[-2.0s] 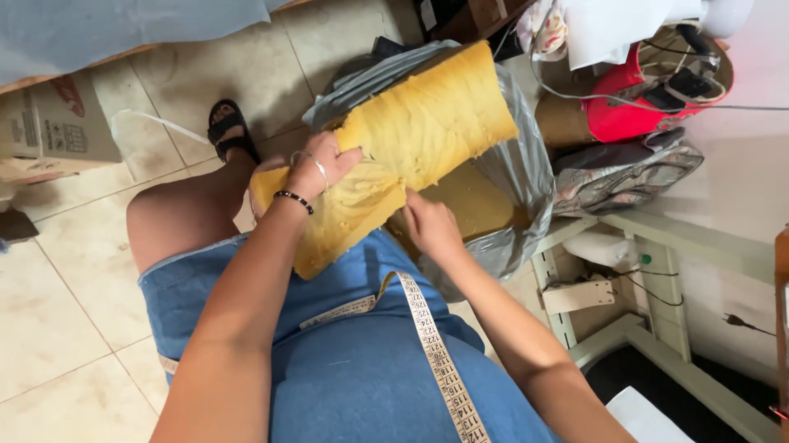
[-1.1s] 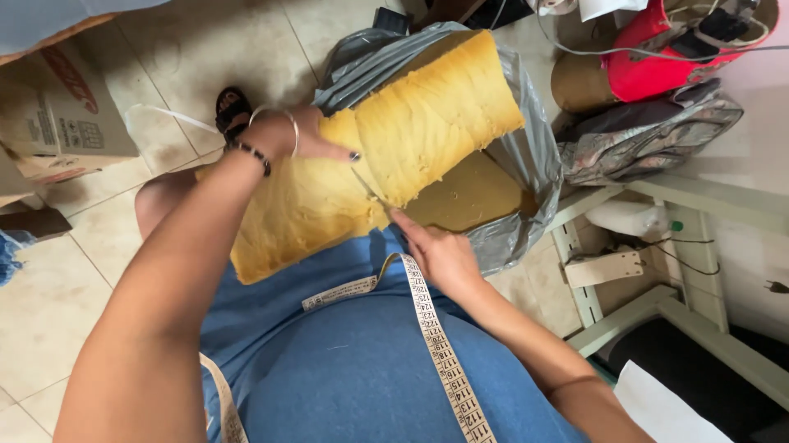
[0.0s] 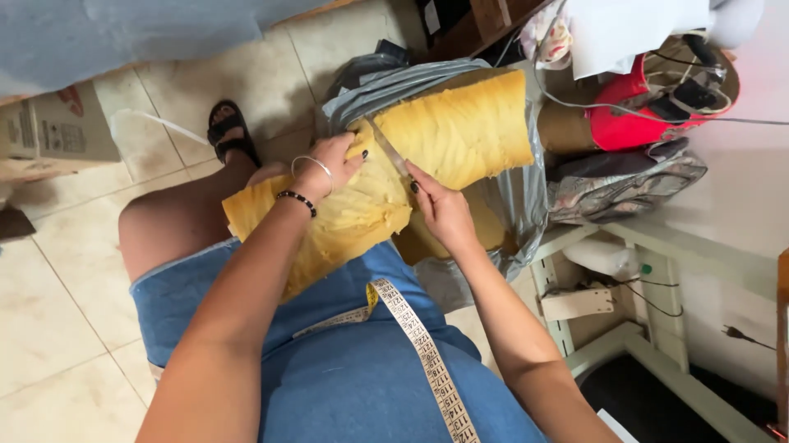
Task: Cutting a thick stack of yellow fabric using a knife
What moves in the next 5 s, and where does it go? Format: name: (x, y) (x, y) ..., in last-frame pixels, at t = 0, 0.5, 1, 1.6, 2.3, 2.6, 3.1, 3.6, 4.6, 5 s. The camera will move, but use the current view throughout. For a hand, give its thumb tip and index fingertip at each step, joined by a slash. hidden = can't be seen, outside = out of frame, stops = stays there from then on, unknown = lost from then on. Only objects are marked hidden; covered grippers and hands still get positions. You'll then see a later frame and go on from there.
kitchen knife: (396, 158) (390, 169) (392, 175) (419, 235) (419, 212) (426, 187) (378, 183) (385, 246) (392, 146) (385, 151)
thin yellow foam sheet: (320, 215) (324, 220) (331, 222) (323, 220) (283, 184) (277, 165) (266, 174) (264, 169) (241, 187) (231, 204)
left hand: (360, 156)/(352, 152) (358, 157)/(350, 151) (368, 157)/(357, 149) (364, 150)/(353, 147) (387, 202)/(385, 188) (372, 178)/(374, 163) (369, 186)/(375, 169) (358, 154)/(353, 135) (374, 192)/(345, 175) (350, 171)/(278, 133)
right hand: (416, 191)/(405, 164) (407, 193)/(390, 165) (407, 192)/(391, 167) (435, 268)/(425, 241) (437, 254)/(429, 228) (443, 232)/(438, 201) (390, 206)/(381, 182) (410, 282)/(400, 256) (414, 184)/(404, 157) (405, 189)/(399, 161)

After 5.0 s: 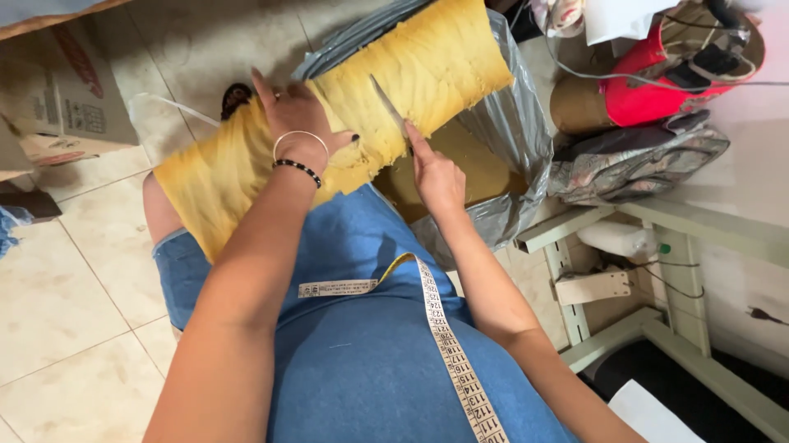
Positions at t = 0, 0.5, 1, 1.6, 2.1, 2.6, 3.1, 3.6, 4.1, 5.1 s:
kitchen knife: (394, 114) (425, 111) (415, 120) (396, 120) (352, 99) (368, 117) (409, 209) (439, 135) (362, 57) (382, 52)
thin yellow foam sheet: (244, 170) (299, 181) (312, 191) (314, 189) (316, 192) (314, 194) (308, 191) (307, 192) (305, 194) (311, 197)
thick yellow foam block: (419, 76) (419, 76) (419, 76) (419, 76) (419, 76) (419, 76) (419, 76) (419, 76) (446, 99) (445, 67)
left hand: (360, 138)/(288, 99) (368, 126)/(359, 125) (391, 131)/(357, 139) (366, 121)/(356, 123) (365, 128)/(357, 127) (356, 120)/(350, 121) (358, 120)/(351, 116) (388, 122)/(350, 135) (378, 139)/(363, 144) (332, 103)/(344, 85)
right hand: (415, 153)/(408, 124) (439, 159)/(434, 129) (437, 161)/(428, 130) (426, 153)/(412, 130) (386, 122)/(363, 103) (387, 133)/(367, 112) (433, 245)/(421, 219) (459, 171)/(453, 158) (369, 79)/(387, 78) (366, 62)/(371, 48)

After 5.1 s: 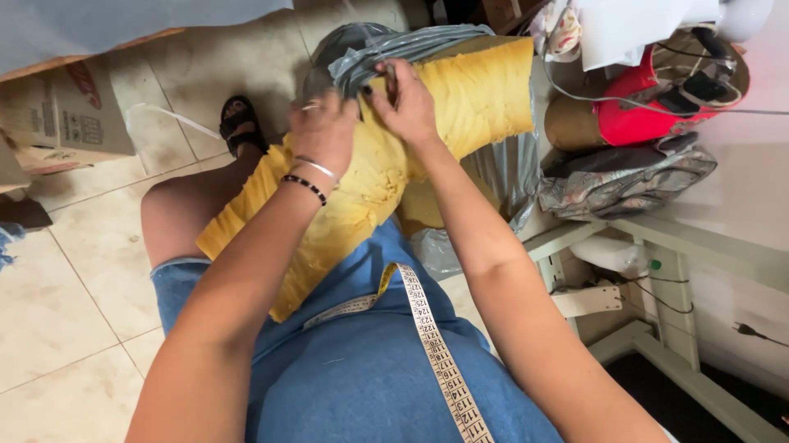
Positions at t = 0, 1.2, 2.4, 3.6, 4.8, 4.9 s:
kitchen knife: (390, 76) (377, 32) (379, 59) (409, 102) (399, 111) (400, 107)
thin yellow foam sheet: (314, 215) (259, 194) (150, 158) (68, 170) hidden hidden
thick yellow foam block: (459, 101) (462, 89) (425, 111) (461, 172) (460, 165) (459, 164)
left hand: (339, 123)/(351, 106) (363, 166)/(364, 176) (135, 171)/(125, 163) (17, 212)/outside outside outside
right hand: (373, 85)/(379, 72) (373, 86)/(393, 50) (382, 74)/(387, 70) (409, 129)/(406, 120) (406, 131)/(398, 123) (404, 129)/(398, 122)

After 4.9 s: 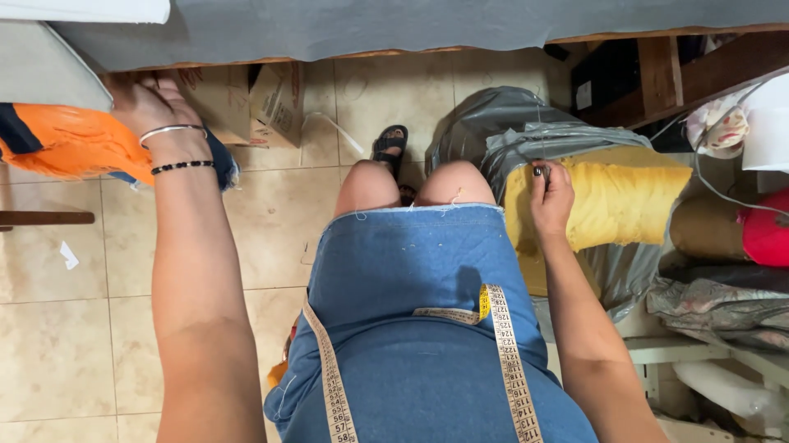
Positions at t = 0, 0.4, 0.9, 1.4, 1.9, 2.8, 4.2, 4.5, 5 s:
kitchen knife: (542, 153) (536, 147) (542, 101) (545, 110) (564, 98) (661, 127) (585, 146) (593, 149) (603, 118)
thick yellow foam block: (598, 204) (598, 182) (586, 152) (588, 161) (585, 153) (537, 121) (495, 129) (500, 130) (500, 134)
left hand: (112, 71)/(121, 77) (130, 98)/(139, 84) (332, 116)/(347, 103) (458, 130)/(461, 114) (523, 232)/(526, 168) (462, 178)/(496, 138) (582, 116)/(541, 130) (560, 123)/(546, 134) (553, 132)/(536, 142)
right hand: (540, 172)/(535, 165) (539, 155)/(534, 147) (535, 113)/(528, 110) (538, 118)/(529, 115) (543, 115)/(538, 109) (608, 148)/(615, 154) (541, 169)/(550, 166) (555, 170)/(563, 168) (618, 153)/(619, 123)

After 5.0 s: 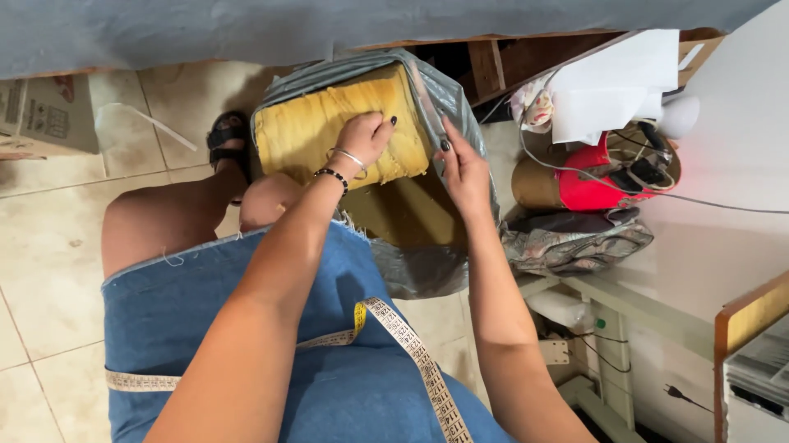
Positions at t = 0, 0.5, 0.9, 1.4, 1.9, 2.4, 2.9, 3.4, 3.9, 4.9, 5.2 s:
kitchen knife: (430, 113) (395, 87) (416, 143) (433, 219) (455, 117) (417, 116) (419, 130) (411, 142) (367, 93) (425, 216) (444, 152)
thick yellow foam block: (339, 129) (338, 136) (336, 137) (344, 153) (346, 139) (333, 132) (336, 137) (333, 140) (329, 140) (335, 144) (339, 139)
left hand: (391, 124)/(377, 135) (394, 130)/(382, 141) (390, 126)/(376, 139) (401, 151)/(386, 160) (404, 136)/(389, 147) (419, 132)/(386, 142) (384, 139)/(371, 149) (385, 140)/(372, 151) (378, 138)/(366, 147) (384, 147)/(368, 156) (390, 141)/(376, 152)
right hand: (449, 148)/(445, 119) (419, 116)/(404, 90) (432, 165)/(421, 140) (446, 247)/(438, 222) (433, 147)/(439, 141) (381, 165)/(408, 144) (438, 166)/(437, 141) (422, 166)/(416, 145) (403, 134)/(387, 112) (436, 252)/(433, 230) (413, 188)/(433, 170)

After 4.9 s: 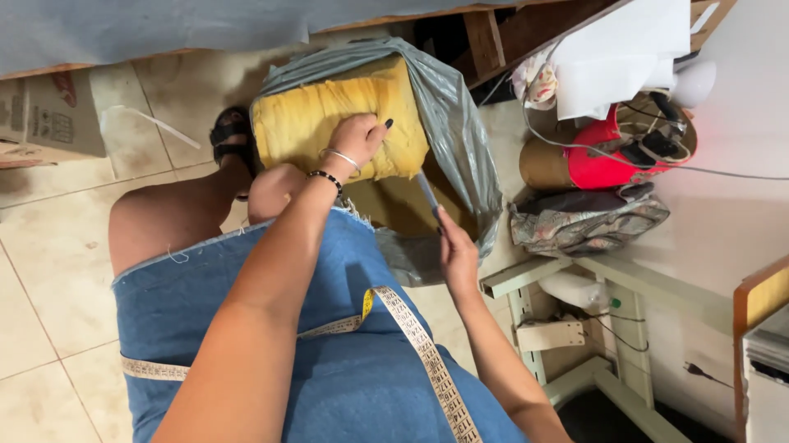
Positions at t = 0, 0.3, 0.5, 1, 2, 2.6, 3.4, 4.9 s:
kitchen knife: (429, 194) (445, 127) (434, 119) (428, 124) (405, 141) (402, 199) (423, 74) (375, 102)
left hand: (385, 127)/(370, 137) (391, 120)/(377, 132) (389, 118)/(379, 131) (398, 136)/(380, 146) (385, 137)/(371, 151) (388, 147)/(370, 159) (389, 144)/(375, 155) (363, 111)/(361, 123)
right hand: (443, 231)/(438, 208) (415, 166)/(435, 146) (399, 152)/(410, 149) (389, 158)/(399, 151) (413, 173)/(407, 139) (408, 238)/(406, 210) (409, 102)/(415, 94) (402, 145)/(385, 114)

